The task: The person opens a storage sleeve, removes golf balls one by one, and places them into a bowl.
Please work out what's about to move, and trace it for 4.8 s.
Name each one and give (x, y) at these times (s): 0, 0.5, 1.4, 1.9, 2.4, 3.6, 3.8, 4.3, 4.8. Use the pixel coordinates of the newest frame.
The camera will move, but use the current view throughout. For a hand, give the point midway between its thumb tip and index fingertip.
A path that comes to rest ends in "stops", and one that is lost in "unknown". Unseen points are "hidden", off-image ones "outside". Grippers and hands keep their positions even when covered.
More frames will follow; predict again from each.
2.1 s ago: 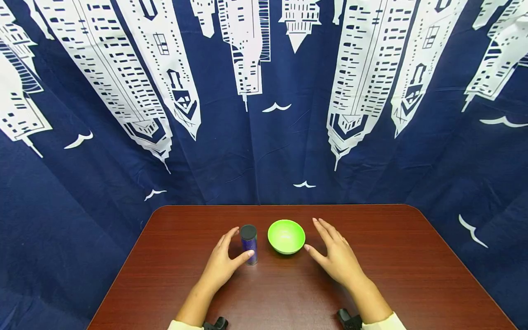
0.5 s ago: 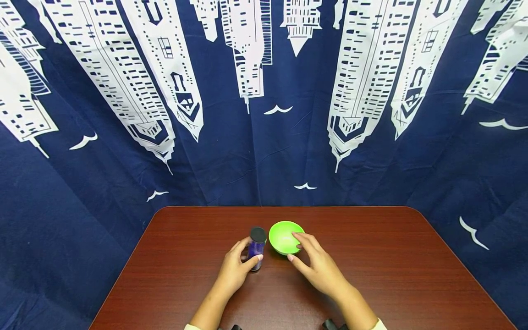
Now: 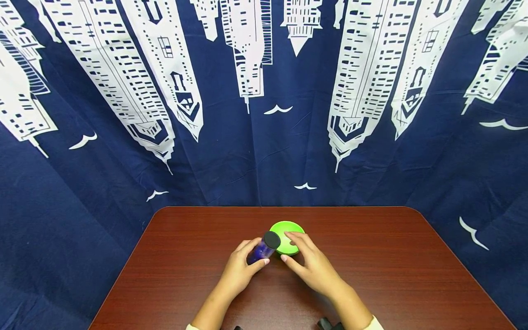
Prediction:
clear plastic storage tube: (261, 251) (266, 254) (268, 259) (268, 259) (267, 259) (267, 258) (267, 257) (263, 250) (257, 245)
black round tube cap: (271, 239) (281, 245) (285, 254) (285, 257) (285, 255) (285, 254) (286, 250) (301, 240) (312, 239)
blue golf ball: (266, 247) (272, 250) (275, 257) (275, 258) (274, 257) (274, 256) (274, 253) (269, 244) (262, 240)
left hand: (271, 249) (277, 251) (278, 258) (278, 260) (277, 259) (277, 258) (277, 256) (273, 248) (266, 244)
right hand: (288, 245) (285, 245) (286, 255) (287, 257) (286, 257) (287, 253) (289, 250) (304, 240) (313, 238)

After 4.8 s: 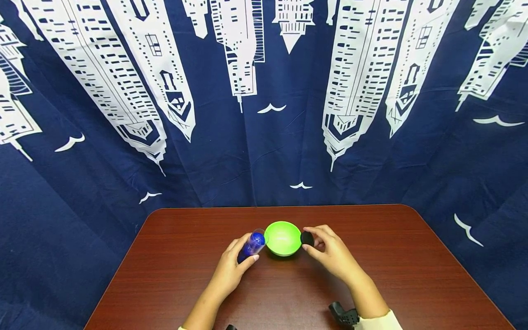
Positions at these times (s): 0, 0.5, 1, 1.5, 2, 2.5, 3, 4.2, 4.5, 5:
black round tube cap: (307, 239) (311, 245) (312, 253) (312, 255) (311, 254) (311, 254) (311, 254) hidden hidden hidden
blue golf ball: (257, 241) (253, 238) (254, 238) (253, 238) (254, 238) (256, 241) (260, 241) (267, 248) (269, 248) (275, 251)
blue golf ball: (243, 257) (239, 254) (239, 254) (238, 255) (238, 255) (239, 255) (239, 253) (242, 244) stops
right hand: (309, 238) (313, 244) (314, 253) (313, 255) (313, 248) (310, 238) (298, 242) (282, 250) stops

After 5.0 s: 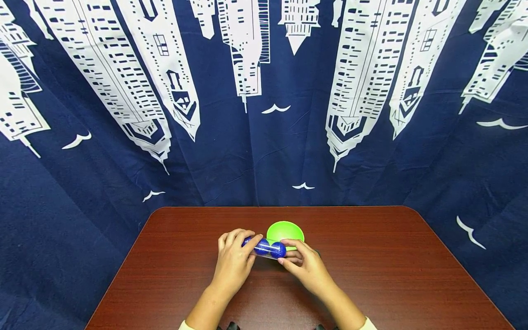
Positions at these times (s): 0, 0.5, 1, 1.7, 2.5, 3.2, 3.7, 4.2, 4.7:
clear plastic storage tube: (262, 247) (261, 246) (259, 245) (254, 240) (252, 235) (254, 238) stops
blue golf ball: (278, 250) (278, 249) (280, 246) (288, 233) (285, 235) (279, 237) (279, 239) (279, 240) (280, 244)
blue golf ball: (262, 247) (261, 247) (256, 246) (250, 241) (249, 238) (252, 240) stops
right hand: (284, 252) (284, 251) (287, 247) (294, 234) (290, 236) (284, 237) stops

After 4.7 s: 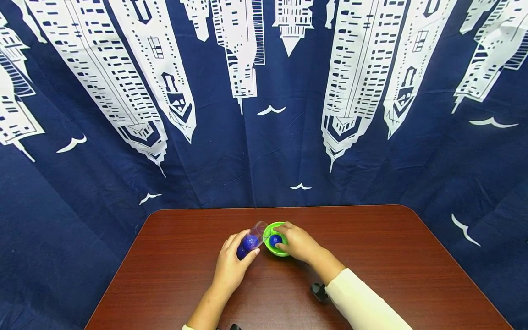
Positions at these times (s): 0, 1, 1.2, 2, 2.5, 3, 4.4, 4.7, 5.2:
blue golf ball: (250, 242) (248, 243) (248, 243) (250, 242) (251, 242) (252, 243) (275, 247) stops
blue golf ball: (242, 251) (239, 250) (239, 250) hidden hidden hidden (259, 245) (259, 244) (248, 245)

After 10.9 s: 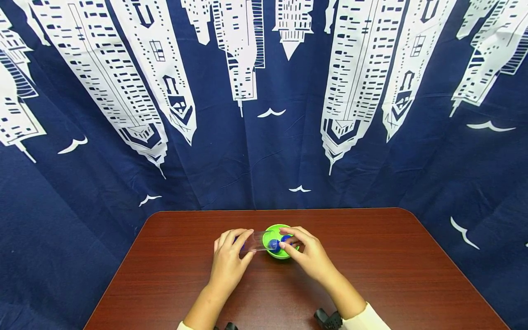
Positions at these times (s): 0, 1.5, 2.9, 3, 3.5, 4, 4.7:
blue golf ball: (239, 244) (259, 245) (276, 243) (278, 242) (284, 240) (286, 242) (286, 247)
right hand: (285, 238) (279, 247) (283, 243) (284, 241) (289, 239) (290, 243) (289, 248)

